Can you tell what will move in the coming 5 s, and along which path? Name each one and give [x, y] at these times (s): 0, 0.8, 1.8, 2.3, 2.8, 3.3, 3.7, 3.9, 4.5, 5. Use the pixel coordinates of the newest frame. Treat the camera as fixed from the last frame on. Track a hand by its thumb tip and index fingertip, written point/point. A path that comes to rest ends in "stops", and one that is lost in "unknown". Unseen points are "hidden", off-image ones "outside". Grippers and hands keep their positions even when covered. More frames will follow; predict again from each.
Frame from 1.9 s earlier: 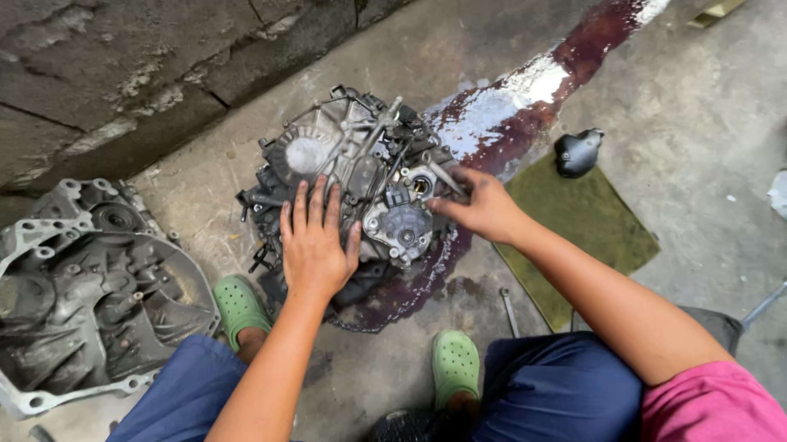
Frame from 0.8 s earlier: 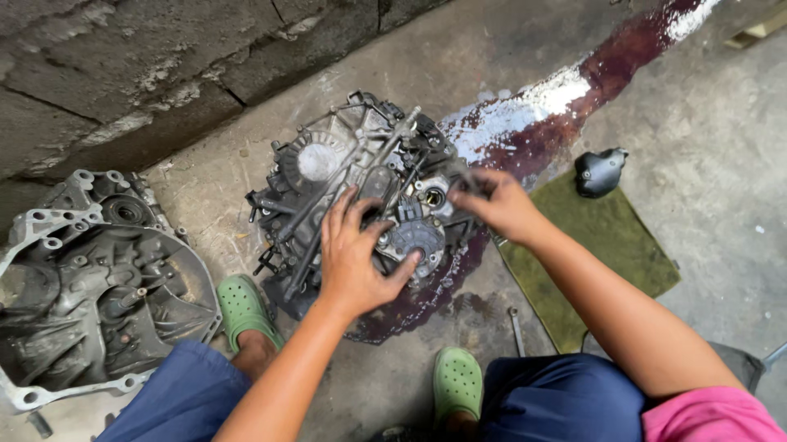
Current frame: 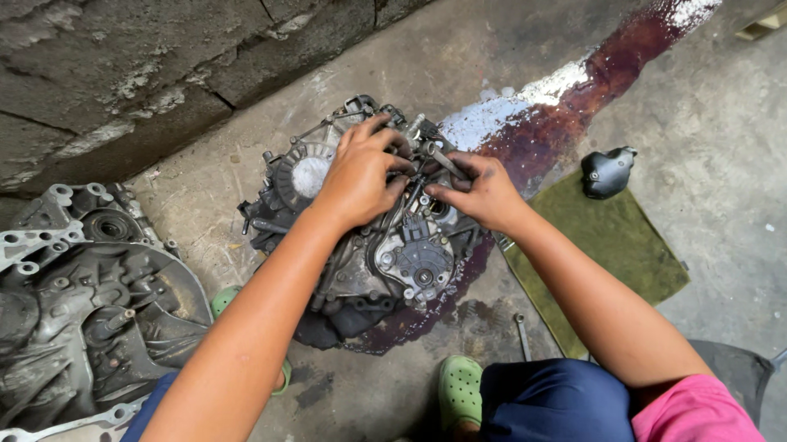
small steel wrench: [450, 166] [438, 174] [428, 170] [426, 174] [431, 163] [427, 168] [449, 184] [438, 205] [421, 200] [438, 211]
left hand: [404, 184]/[410, 171] [401, 181]/[404, 171] [389, 182]/[392, 172] [395, 180]/[397, 170] [399, 185]/[396, 171] [397, 180]/[393, 167] [382, 243]/[375, 212] [388, 243]/[377, 206] [385, 240]/[365, 198] [391, 244]/[374, 212]
right hand: [430, 191]/[431, 171] [425, 191]/[426, 168] [415, 198]/[423, 166] [415, 198]/[419, 165] [424, 190]/[423, 168] [422, 186]/[423, 171] [433, 207]/[435, 199] [428, 225]/[426, 222] [413, 219]/[411, 224] [425, 228]/[421, 222]

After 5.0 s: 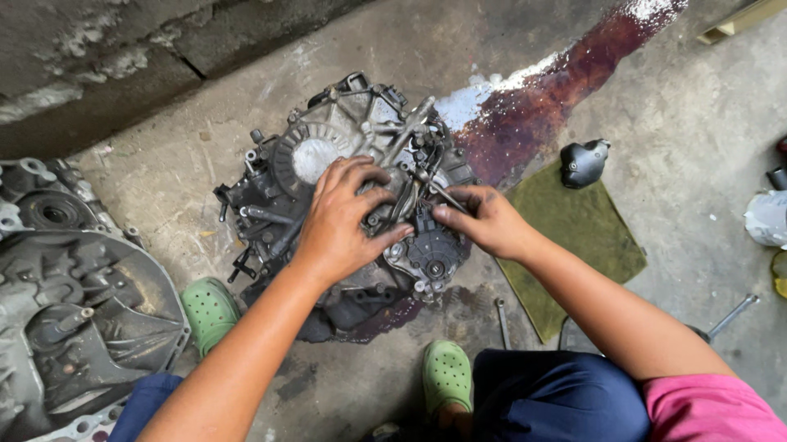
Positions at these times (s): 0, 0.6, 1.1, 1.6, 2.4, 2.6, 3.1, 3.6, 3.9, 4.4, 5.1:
small steel wrench: [450, 199] [460, 221] [451, 236] [451, 232] [432, 173] [433, 175] [434, 170] [436, 171] [436, 173] [431, 173] [454, 186]
left hand: [410, 233]/[391, 199] [408, 237]/[400, 206] [407, 234]/[400, 205] [406, 231]/[398, 202] [401, 203]/[392, 178] [405, 203]/[392, 182] [406, 204]/[390, 182] [406, 209]/[390, 186] [407, 212]/[393, 185] [406, 218]/[391, 186] [417, 243]/[402, 208]
right hand: [437, 216]/[431, 210] [457, 235]/[449, 212] [464, 240]/[447, 213] [463, 238]/[448, 209] [436, 208]/[432, 202] [436, 210]/[434, 206] [439, 209]/[436, 202] [438, 210]/[436, 201] [437, 211]/[439, 204] [439, 213]/[441, 203] [444, 219]/[448, 215]

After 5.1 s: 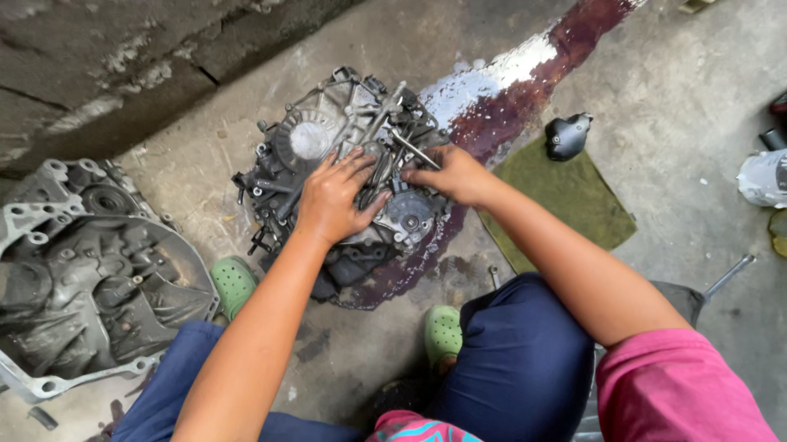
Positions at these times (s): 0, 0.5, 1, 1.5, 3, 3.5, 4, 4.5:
grey metal transmission assembly: [344, 184] [350, 180] [353, 192] [360, 188] [370, 189] [368, 171] stops
small steel wrench: [418, 152] [454, 120] [445, 156] [456, 149] [462, 153] [461, 150] [469, 207] [481, 208]
left hand: [385, 193]/[373, 168] [288, 197]/[229, 195] [346, 99]/[305, 76] [363, 102]/[354, 52] [288, 113]/[279, 84] [257, 253]/[240, 221] [281, 179]/[256, 163] [326, 139]/[296, 117]
right hand: [411, 178]/[417, 177] [436, 120]/[436, 131] [426, 145]/[416, 155] [442, 138]/[444, 151] [443, 154]/[436, 168] [440, 151]/[438, 163] [453, 194]/[455, 186] [471, 206]/[454, 184]

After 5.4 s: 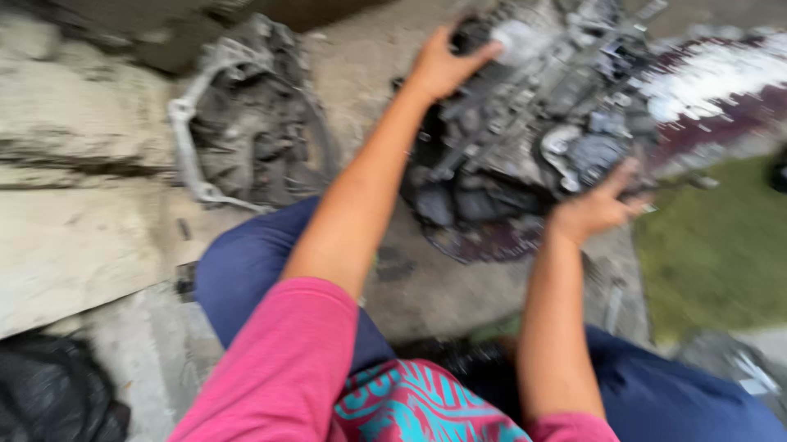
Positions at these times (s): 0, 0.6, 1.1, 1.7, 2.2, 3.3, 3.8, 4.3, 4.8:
grey metal transmission assembly: [535, 110] [569, 107] [555, 112] [573, 144] [576, 162] [571, 159] [577, 155] [581, 139] [562, 137]
small steel wrench: [670, 184] [660, 185] [657, 180] [759, 166] outside [685, 217] outside [754, 241] [766, 226]
left hand: [509, 35]/[463, 6] [513, 40]/outside [514, 34]/outside [523, 101]/[481, 72] [535, 120]/[494, 90] [530, 122]/[495, 94] [523, 125]/[485, 101] [536, 91]/[482, 74] [515, 98]/[472, 78]
right hand: [632, 156]/[656, 179] [627, 158]/[662, 145] [627, 156]/[659, 142] [717, 141]/[727, 118] [777, 233]/[749, 230] [680, 220]/[696, 217] outside [738, 224]/[747, 225] [752, 205]/[765, 209]

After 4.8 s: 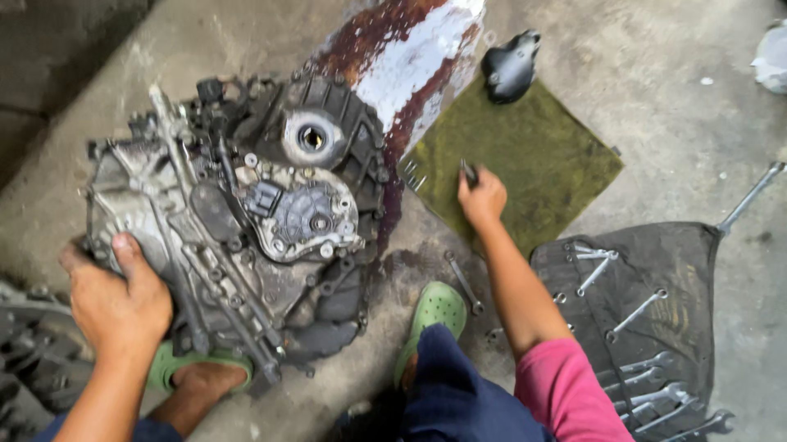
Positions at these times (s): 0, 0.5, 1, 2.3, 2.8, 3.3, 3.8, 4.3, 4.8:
small steel wrench: [469, 176] [610, 204] [610, 201] [515, 318] stops
small silver bolt: [421, 183] [421, 183] [421, 183] [421, 183] [421, 183] [421, 183] [424, 187] [481, 196] [536, 217]
left hand: [127, 241]/[68, 248] [121, 250]/[96, 262] [123, 246]/[97, 257] [126, 218]/[60, 228] [120, 232]/[57, 247] [112, 245]/[52, 254] [110, 238]/[44, 250] [105, 235]/[35, 250] [108, 248]/[45, 254]
right hand: [455, 160]/[469, 155] [594, 196]/[620, 201] [588, 205]/[615, 201] [489, 319]/[506, 299] [484, 318]/[502, 304] [505, 304]/[526, 297] [429, 188]/[440, 173] [492, 194]/[501, 184] [543, 214]/[551, 199]

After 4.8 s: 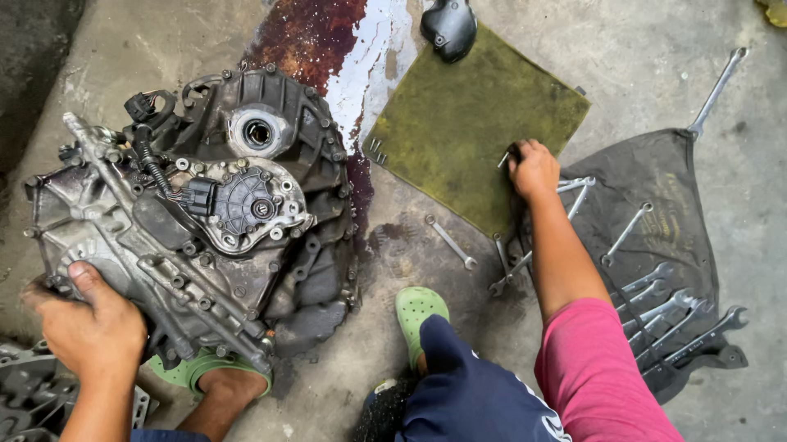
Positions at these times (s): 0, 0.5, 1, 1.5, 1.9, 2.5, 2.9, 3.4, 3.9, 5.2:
grey metal transmission assembly: [203, 215] [204, 214] [203, 219] [203, 220] [202, 217] [202, 217] [202, 219] [219, 227] [217, 228] [204, 225]
small silver bolt: [380, 157] [380, 157] [380, 157] [383, 153] [459, 144] [508, 155] [511, 156] [507, 158] [507, 158] [378, 154]
left hand: [85, 277]/[29, 297] [86, 273]/[26, 291] [86, 270]/[20, 293] [85, 261]/[22, 290] [86, 282]/[25, 300] [82, 267]/[24, 283] [80, 274]/[25, 295] [88, 260]/[38, 279] [89, 258]/[39, 274] [115, 265]/[64, 273]
right hand: [507, 154]/[511, 138] [520, 158]/[530, 138] [378, 162]/[384, 142] [375, 155]/[378, 141] [457, 143]/[467, 131] [508, 151]/[514, 138] [514, 158]/[525, 136] [511, 164]/[517, 147] [510, 163]/[516, 146] [298, 228]/[269, 151]

